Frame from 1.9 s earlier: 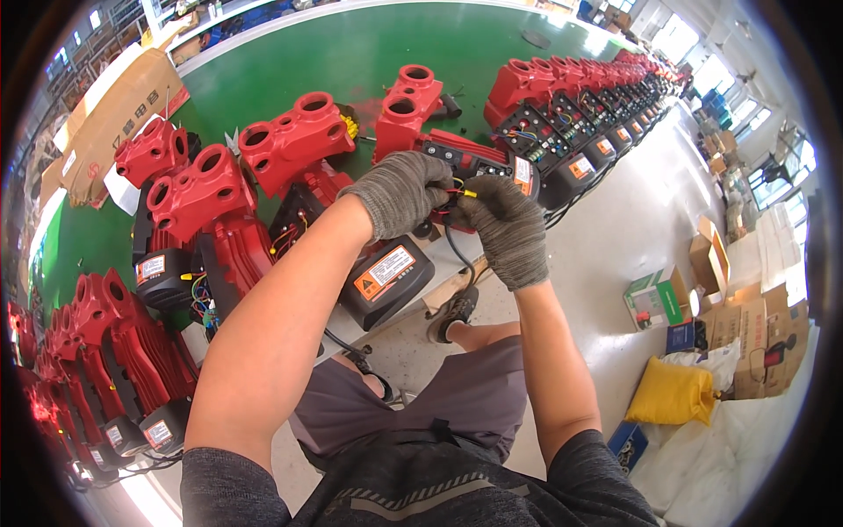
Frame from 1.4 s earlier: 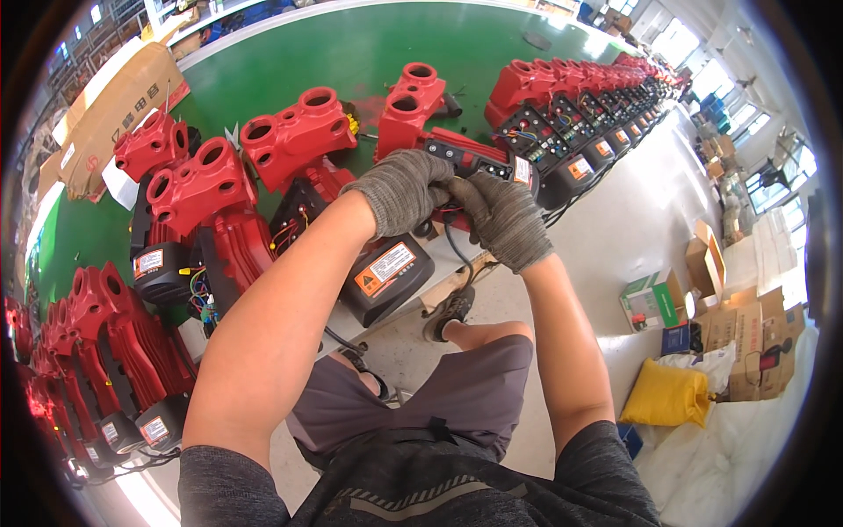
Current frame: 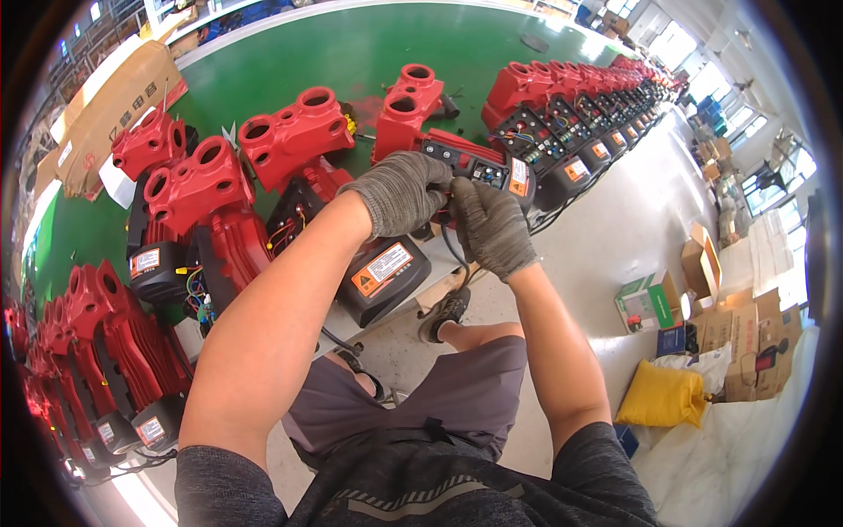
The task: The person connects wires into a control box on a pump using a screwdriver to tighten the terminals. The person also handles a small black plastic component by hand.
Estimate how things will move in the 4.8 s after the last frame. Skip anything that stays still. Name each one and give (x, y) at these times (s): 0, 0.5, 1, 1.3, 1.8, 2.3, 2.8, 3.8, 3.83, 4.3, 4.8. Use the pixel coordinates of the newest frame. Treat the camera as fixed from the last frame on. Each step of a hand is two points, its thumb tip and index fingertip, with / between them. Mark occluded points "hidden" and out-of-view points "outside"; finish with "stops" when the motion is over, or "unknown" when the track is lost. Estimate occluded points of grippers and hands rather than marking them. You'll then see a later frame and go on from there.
left hand: (442, 199)/(445, 194) (439, 200)/(445, 194) (442, 202)/(442, 198) (438, 200)/(440, 197) (440, 198)/(440, 193) (440, 199)/(442, 194) (428, 199)/(438, 188) (428, 199)/(444, 171) (430, 201)/(445, 173) (437, 182)/(442, 166) (435, 185)/(443, 167)
right hand: (451, 204)/(459, 191) (456, 198)/(460, 188) (458, 202)/(461, 182) (456, 201)/(454, 187) (455, 202)/(454, 191) (446, 197)/(451, 189) (452, 194)/(451, 199) (447, 358)/(440, 357) (446, 359)/(439, 358) (466, 366)/(458, 365) (485, 366)/(476, 367)

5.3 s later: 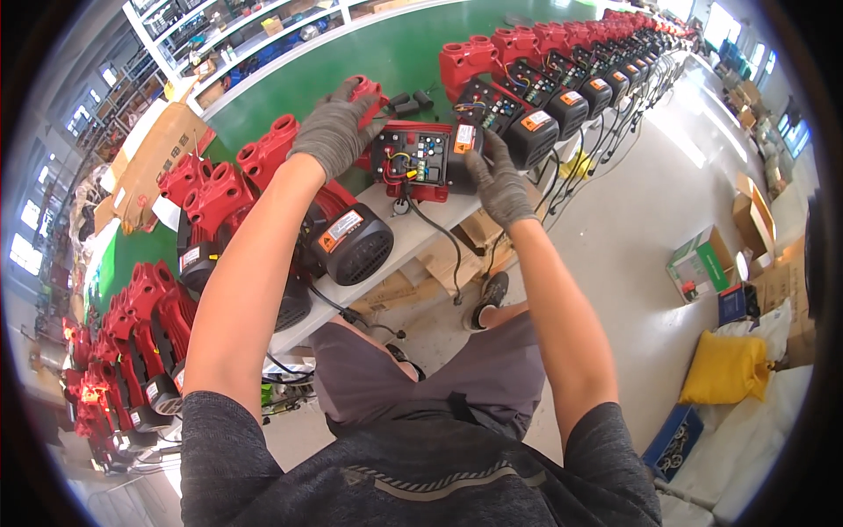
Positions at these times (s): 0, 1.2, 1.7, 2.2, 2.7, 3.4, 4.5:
red pump with black motor and open control box: (411, 149) (356, 178) stops
grey knit work glove: hidden hidden hidden (367, 398) (288, 371) (309, 191) (309, 191)
left hand: (368, 119)/(373, 100) (373, 418)/(402, 387) (400, 411)/(414, 387) (392, 378)/(409, 370) (332, 411)/(346, 385) (349, 440)/(345, 427) (356, 418)/(342, 402)
right hand: (469, 157)/(487, 135) (437, 372)/(437, 364) (413, 391)/(432, 382) (377, 382)/(402, 368) (268, 270)/(296, 263) (369, 149)/(380, 165) (420, 337)/(432, 343)

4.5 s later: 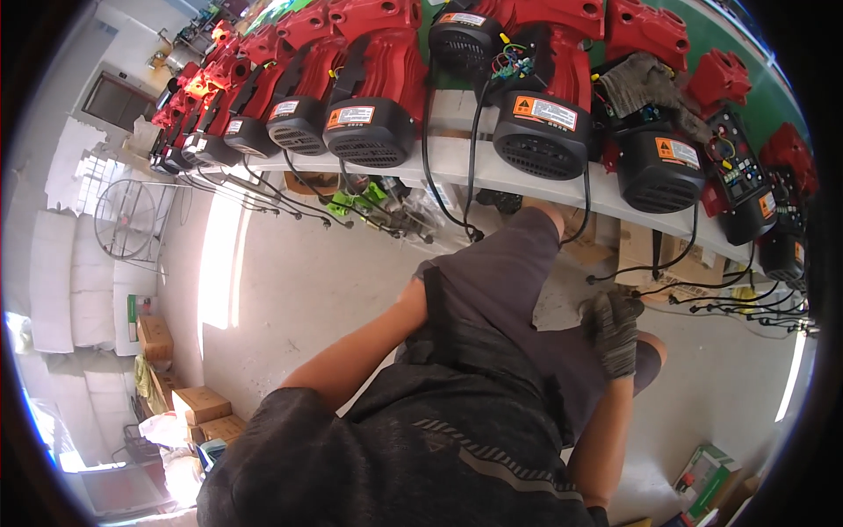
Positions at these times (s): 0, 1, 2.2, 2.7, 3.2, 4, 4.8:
black earbud charging case: hidden hidden (553, 302) (556, 310) (542, 306) (552, 325) (541, 308)
left hand: (449, 295)/(450, 270) (421, 321)/(429, 303) (540, 321)/(568, 273) (541, 327)/(553, 298) (543, 279)/(564, 294) (535, 334)/(554, 319) (534, 314)/(555, 285)
right hand: (597, 297)/(594, 311) (561, 315)/(561, 323) (547, 327)/(567, 288) (553, 330)/(570, 302) (539, 342)/(571, 301) (571, 319)/(562, 321) (542, 319)/(551, 317)

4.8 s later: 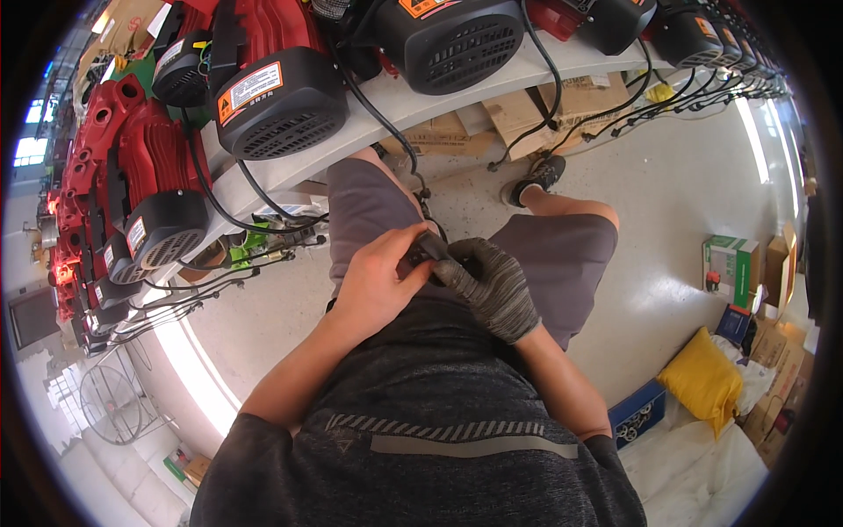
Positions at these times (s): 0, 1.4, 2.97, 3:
left hand: (429, 266)/(429, 224) (405, 243)/(411, 226) (397, 256)/(403, 243) (397, 258)/(403, 245)
right hand: (438, 268)/(452, 254) (447, 250)/(451, 250) (458, 263)/(457, 259) (458, 263)/(458, 260)

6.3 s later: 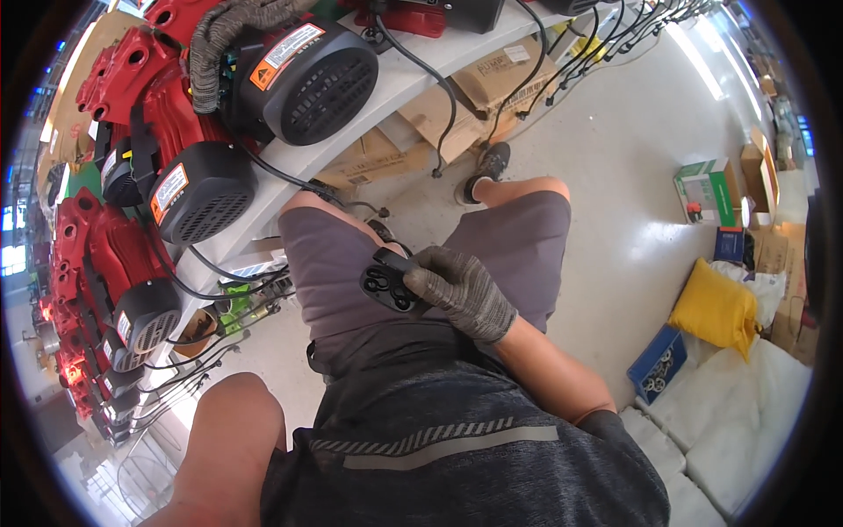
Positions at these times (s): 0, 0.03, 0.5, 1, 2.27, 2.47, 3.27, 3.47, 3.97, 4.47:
black earbud charging case: (393, 282) (396, 280) (386, 285) (385, 281) (376, 270) (384, 264) (365, 254) (365, 254) (373, 257) (371, 272)
small black earbud: hidden hidden hidden hidden hidden hidden (416, 246) (404, 259) hidden hidden

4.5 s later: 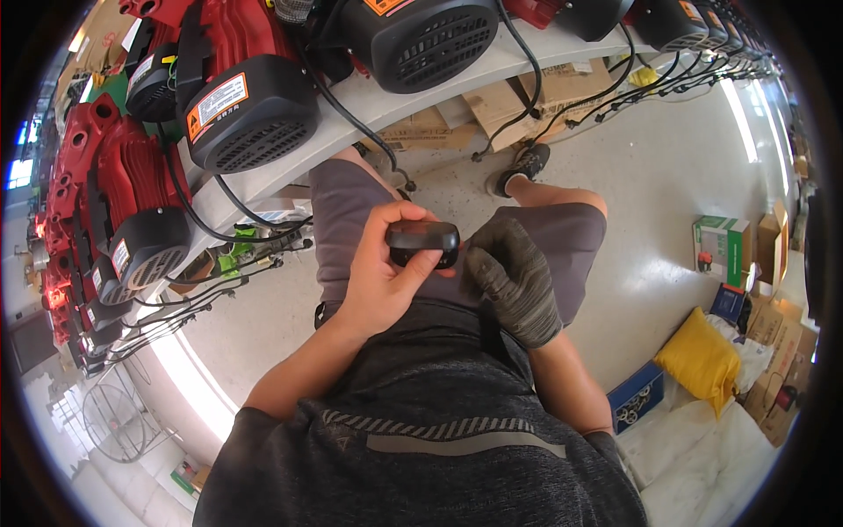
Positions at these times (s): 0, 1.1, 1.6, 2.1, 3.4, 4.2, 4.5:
black earbud charging case: (423, 244) (431, 267) (430, 261) (437, 271) (432, 271) (439, 271) (436, 264)
left hand: (439, 253)/(425, 214) (448, 282)/(446, 221) (443, 273)/(438, 219) (448, 298)/(445, 234) (428, 298)/(436, 233) (433, 297)/(439, 248) (433, 285)/(431, 243)
right hand: (471, 257)/(475, 252) (460, 299)/(466, 248) (486, 260)/(474, 236) (462, 292)/(468, 245) (443, 293)/(447, 241) (448, 291)/(451, 243) (441, 298)/(448, 243)

